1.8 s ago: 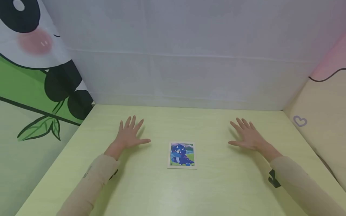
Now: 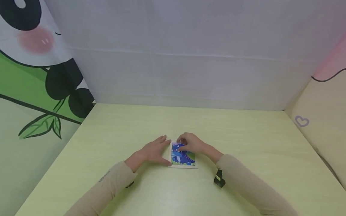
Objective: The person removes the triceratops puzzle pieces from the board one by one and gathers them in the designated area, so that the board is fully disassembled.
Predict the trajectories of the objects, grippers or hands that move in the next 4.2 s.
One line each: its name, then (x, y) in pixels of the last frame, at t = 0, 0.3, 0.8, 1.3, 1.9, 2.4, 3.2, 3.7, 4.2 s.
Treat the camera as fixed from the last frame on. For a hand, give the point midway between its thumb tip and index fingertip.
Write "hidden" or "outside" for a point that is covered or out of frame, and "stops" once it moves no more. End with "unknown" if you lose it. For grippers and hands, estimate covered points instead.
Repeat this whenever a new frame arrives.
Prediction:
blue and purple corner puzzle piece: (175, 146) (175, 146) (174, 148) (174, 148) (174, 148) (180, 145) (207, 148) stops
right hand: (172, 145) (172, 146) (170, 148) (170, 148) (170, 147) (176, 145) (204, 147) stops

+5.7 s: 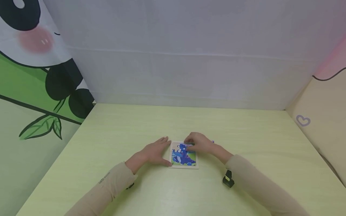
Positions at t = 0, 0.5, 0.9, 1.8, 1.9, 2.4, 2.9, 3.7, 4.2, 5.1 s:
blue and white edge puzzle piece: (183, 146) (183, 146) (183, 147) (183, 147) (183, 147) (183, 146) (183, 147) (184, 147) (201, 142) (222, 145)
right hand: (180, 146) (180, 147) (180, 146) (179, 147) (180, 147) (179, 146) (179, 146) (181, 146) (198, 143) (219, 145)

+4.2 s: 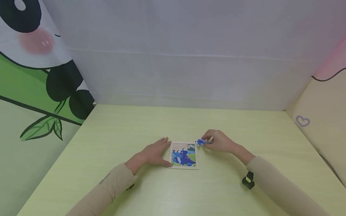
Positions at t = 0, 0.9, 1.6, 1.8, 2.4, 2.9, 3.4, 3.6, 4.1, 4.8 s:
blue and white edge puzzle piece: (201, 142) (222, 145) stops
right hand: (198, 142) (219, 145) (218, 145) (218, 145) (215, 143) (199, 144) (189, 148) stops

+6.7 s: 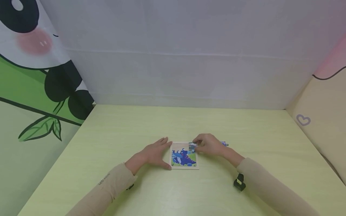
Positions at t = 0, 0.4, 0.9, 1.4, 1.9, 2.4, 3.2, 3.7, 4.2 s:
sky and mountain corner puzzle piece: (192, 146) (205, 142) (226, 142) (234, 145) stops
right hand: (189, 146) (202, 142) (222, 142) (230, 144) (230, 144) (230, 144) (198, 142) (179, 149) (172, 154)

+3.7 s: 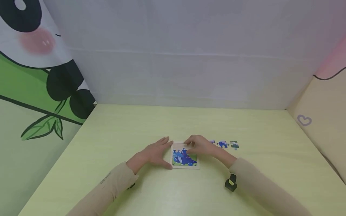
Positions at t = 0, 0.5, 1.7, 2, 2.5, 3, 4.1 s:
light blue edge puzzle piece: (177, 154) (177, 154) (177, 154) (176, 154) (177, 154) (179, 152) (213, 156)
right hand: (180, 148) (173, 153) (173, 154) (172, 154) (172, 153) (174, 152) (208, 155)

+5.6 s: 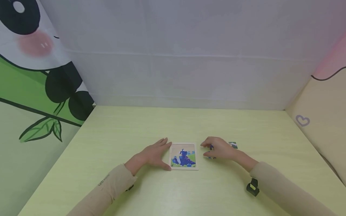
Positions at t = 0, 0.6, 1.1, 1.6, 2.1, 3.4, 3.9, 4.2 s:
dark blue puzzle piece: (183, 155) (183, 155) (184, 154) (184, 154) (184, 154) (199, 154) (219, 156) (223, 158)
right hand: (197, 151) (180, 153) (179, 154) (179, 154) (179, 154) (194, 153) (213, 155) (219, 157)

